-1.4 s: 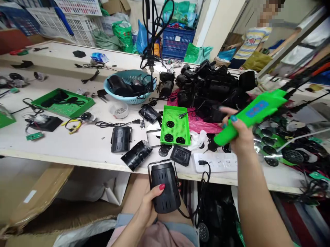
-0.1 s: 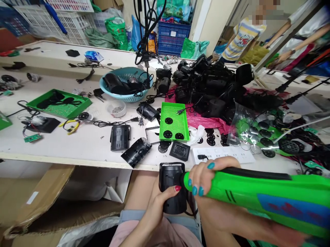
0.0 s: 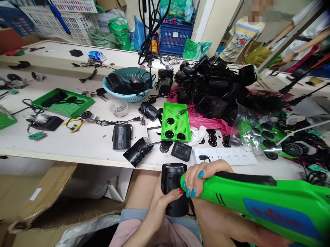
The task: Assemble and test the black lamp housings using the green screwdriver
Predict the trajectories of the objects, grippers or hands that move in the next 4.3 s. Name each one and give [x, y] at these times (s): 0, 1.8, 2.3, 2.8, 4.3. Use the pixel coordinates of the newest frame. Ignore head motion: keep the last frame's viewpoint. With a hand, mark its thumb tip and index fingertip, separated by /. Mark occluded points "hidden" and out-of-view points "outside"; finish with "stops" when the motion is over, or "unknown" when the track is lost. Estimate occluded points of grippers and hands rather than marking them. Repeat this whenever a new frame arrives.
green electric screwdriver: hidden hidden [261, 131] [257, 105] [257, 105]
black lamp housing with cord: [175, 189] [159, 181] [168, 177] [167, 177] outside
left hand: [181, 188]/[179, 171] [163, 177]/[162, 168] [170, 177]/[170, 166] [171, 173]/[159, 155] unknown
right hand: [247, 199]/[208, 177] [246, 210]/[219, 190] unknown

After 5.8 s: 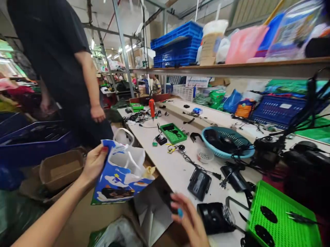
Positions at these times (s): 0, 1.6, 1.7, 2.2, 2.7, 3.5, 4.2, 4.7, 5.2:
blue printed paper bag: [120, 175] [283, 208] [299, 204] [326, 162] [328, 176] [310, 178] outside outside outside
left hand: [111, 146]/[112, 152] [254, 157]/[253, 160] [282, 149]/[278, 153] outside outside [310, 109]/[315, 115] outside outside outside

